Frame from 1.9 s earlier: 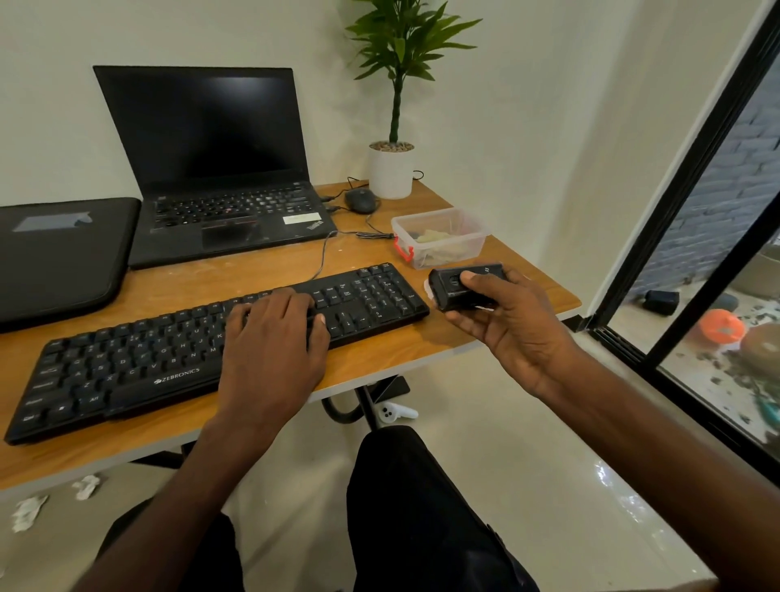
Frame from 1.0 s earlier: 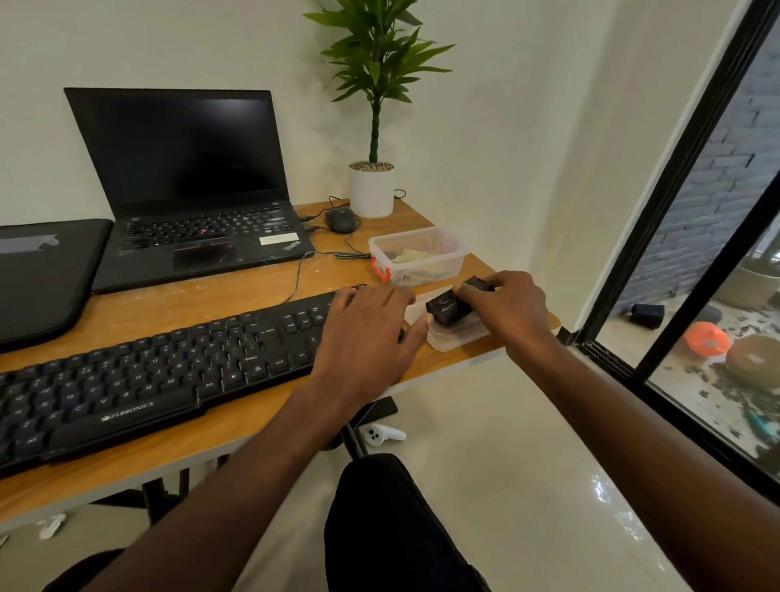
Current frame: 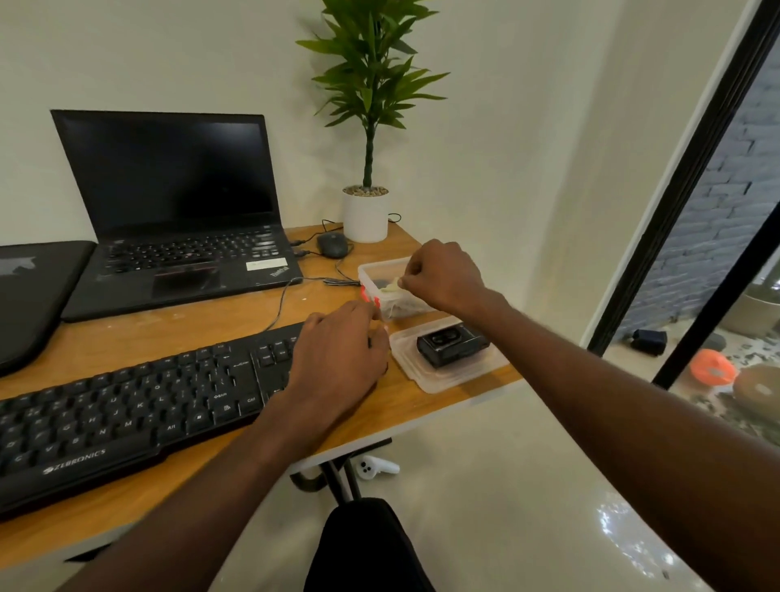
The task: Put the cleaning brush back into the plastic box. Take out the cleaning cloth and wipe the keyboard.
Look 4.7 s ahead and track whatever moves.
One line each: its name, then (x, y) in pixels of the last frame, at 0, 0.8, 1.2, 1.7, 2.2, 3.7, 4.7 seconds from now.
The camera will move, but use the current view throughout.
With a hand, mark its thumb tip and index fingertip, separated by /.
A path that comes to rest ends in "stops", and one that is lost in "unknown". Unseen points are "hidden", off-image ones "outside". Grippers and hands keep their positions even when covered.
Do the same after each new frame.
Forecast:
pale yellow cleaning cloth: (401, 293) (393, 267) (288, 271) (147, 367) (142, 392) outside outside
left hand: (382, 320)/(380, 306) (384, 303)/(354, 270) (269, 251)/(282, 259) (91, 362)/(98, 330) (61, 395)/(61, 330) outside outside
right hand: (401, 280)/(410, 279) (390, 257)/(401, 245) (295, 246)/(312, 241) (145, 355)/(169, 343) (98, 372)/(109, 352) outside outside

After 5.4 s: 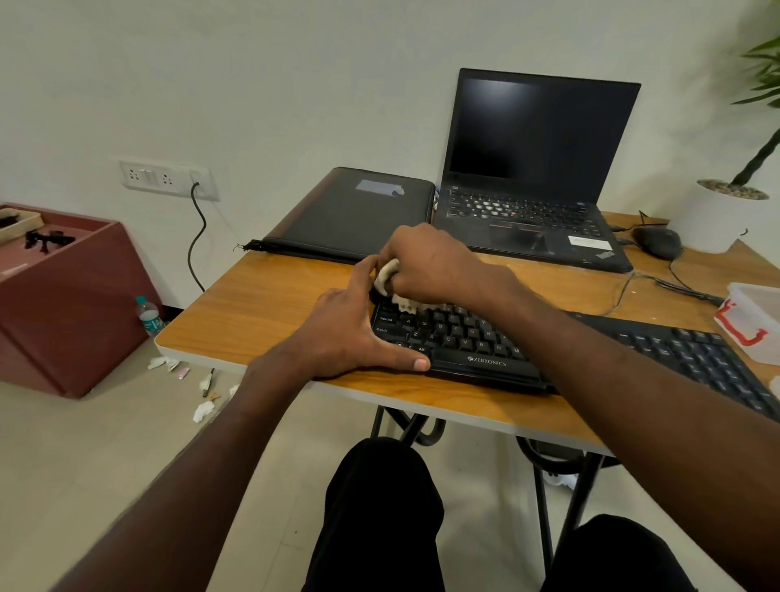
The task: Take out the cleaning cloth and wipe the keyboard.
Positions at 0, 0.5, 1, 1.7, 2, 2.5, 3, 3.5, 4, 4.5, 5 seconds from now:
pale yellow cleaning cloth: (392, 287) (395, 283) (388, 273) (389, 256) (402, 265) (421, 290) (409, 290) (398, 285) (413, 284) (415, 281) (424, 274)
right hand: (391, 279)/(380, 271) (399, 272)/(401, 257) (391, 264)/(385, 259) (395, 275)/(388, 269) (409, 273)/(394, 266) (423, 279)/(421, 270) (400, 288)/(395, 270) (391, 274)/(390, 256) (397, 286)/(398, 263) (419, 277)/(407, 275) (423, 280)/(416, 274)

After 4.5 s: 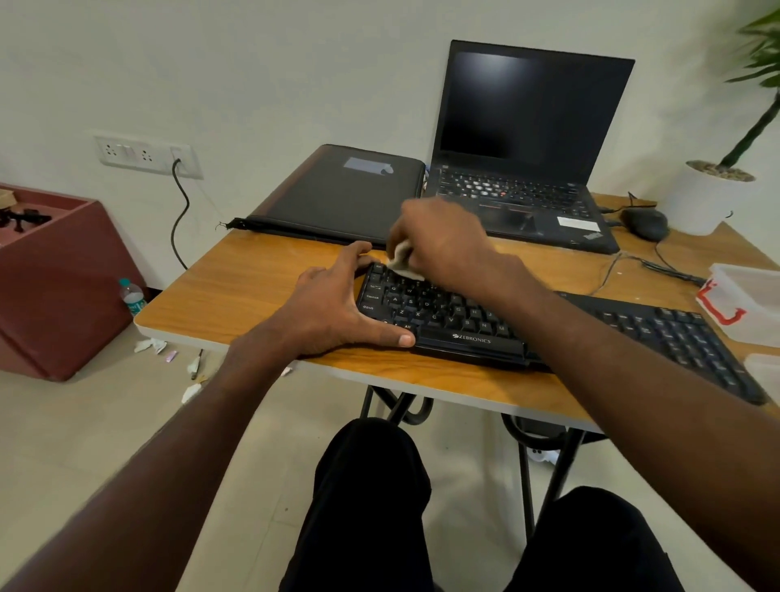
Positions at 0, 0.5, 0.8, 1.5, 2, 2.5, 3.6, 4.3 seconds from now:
pale yellow cleaning cloth: (402, 260) (412, 253) (404, 252) (411, 264) (439, 263) (456, 262) (433, 264) (432, 257)
right hand: (407, 256)/(394, 253) (411, 259)/(403, 252) (406, 256)/(397, 251) (413, 263)/(405, 255) (437, 247)/(428, 242) (458, 263)/(450, 258) (428, 262)/(420, 253) (439, 263)/(426, 255)

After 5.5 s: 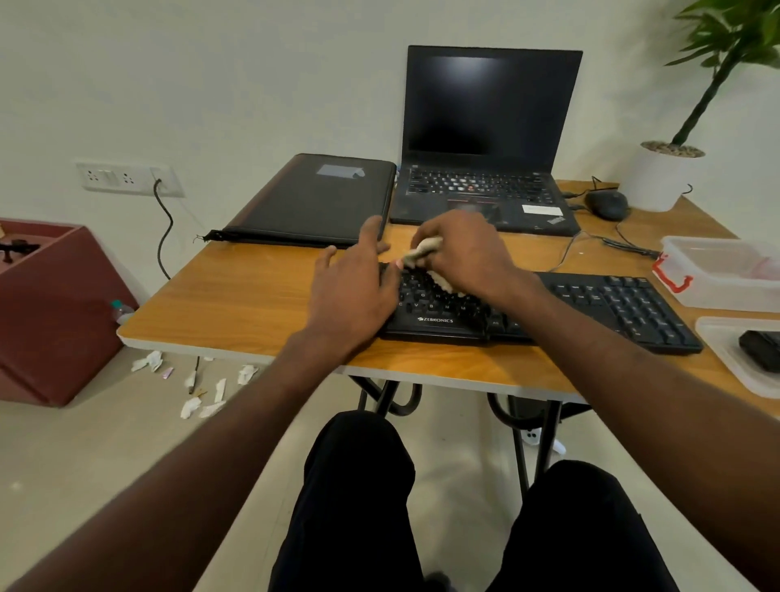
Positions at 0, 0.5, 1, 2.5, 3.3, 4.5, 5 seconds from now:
pale yellow cleaning cloth: (425, 255) (441, 264) (473, 255) (493, 271) (530, 272) (538, 279) (532, 271)
left hand: (395, 258)/(380, 219) (392, 266)/(386, 245) (390, 267)/(383, 250) (390, 270)/(385, 258) (411, 257)/(399, 244) (463, 273)/(451, 262) (464, 273)/(452, 262)
right hand: (420, 260)/(409, 250) (443, 265)/(437, 257) (473, 254)/(466, 255) (506, 276)/(485, 267) (502, 264)/(500, 250) (556, 277)/(532, 261) (542, 277)/(529, 265)

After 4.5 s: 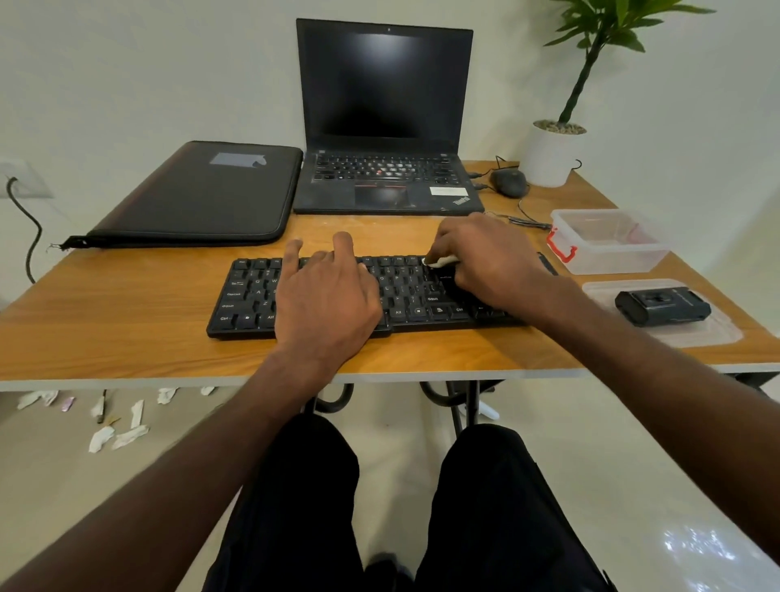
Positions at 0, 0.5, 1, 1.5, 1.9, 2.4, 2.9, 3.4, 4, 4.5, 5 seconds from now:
pale yellow cleaning cloth: (440, 260) (434, 253) (360, 246) (329, 242) (261, 242) (251, 255) (249, 250) (240, 254) (273, 258) (293, 255) (271, 268)
left hand: (361, 261)/(350, 251) (361, 261)/(351, 251) (354, 269)/(334, 210) (278, 329)/(233, 228) (281, 350)/(239, 222) (284, 351)/(234, 218) (283, 352)/(235, 224) (280, 351)/(227, 222) (282, 351)/(233, 222) (280, 348)/(237, 228) (284, 342)/(233, 229)
right hand: (456, 257)/(433, 243) (443, 258)/(431, 247) (357, 255)/(347, 246) (333, 246)/(329, 240) (264, 249)/(245, 239) (254, 260)/(235, 252) (239, 254)/(244, 235) (233, 253)/(236, 236) (278, 263)/(258, 259) (297, 258)/(281, 253) (285, 275)/(264, 266)

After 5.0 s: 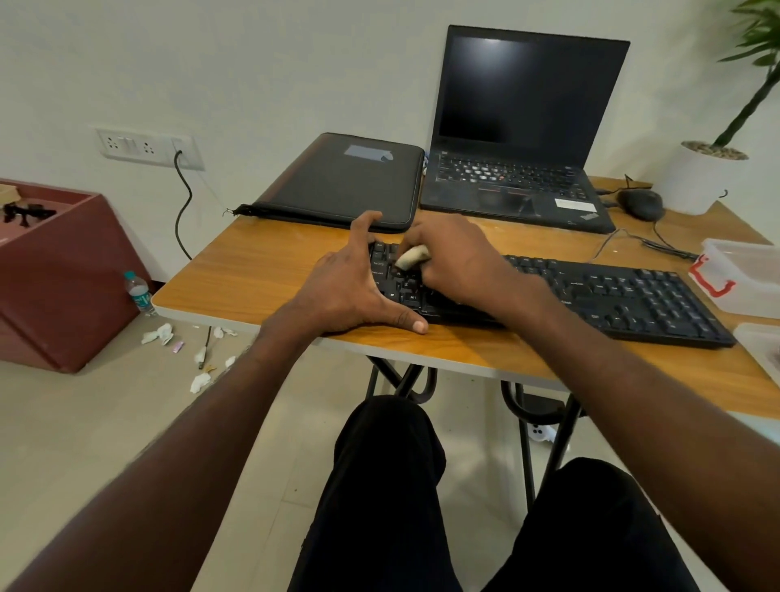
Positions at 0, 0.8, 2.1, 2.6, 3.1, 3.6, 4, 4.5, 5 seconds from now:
pale yellow cleaning cloth: (412, 256) (454, 259) (433, 257) (471, 247) (488, 255) (536, 253) (506, 267) (503, 268) (519, 249)
left hand: (433, 326)/(386, 216) (431, 326)/(384, 219) (408, 265)/(410, 237) (410, 267)/(410, 241) (453, 253)/(430, 232) (479, 261)/(458, 251) (464, 263)/(457, 252) (460, 268)/(455, 254) (458, 269)/(453, 254)
right hand: (424, 265)/(405, 253) (462, 263)/(445, 255) (440, 260)/(416, 247) (468, 258)/(454, 249) (494, 269)/(473, 255) (534, 261)/(515, 251) (522, 279)/(492, 258) (517, 273)/(494, 259) (517, 257)/(502, 249)

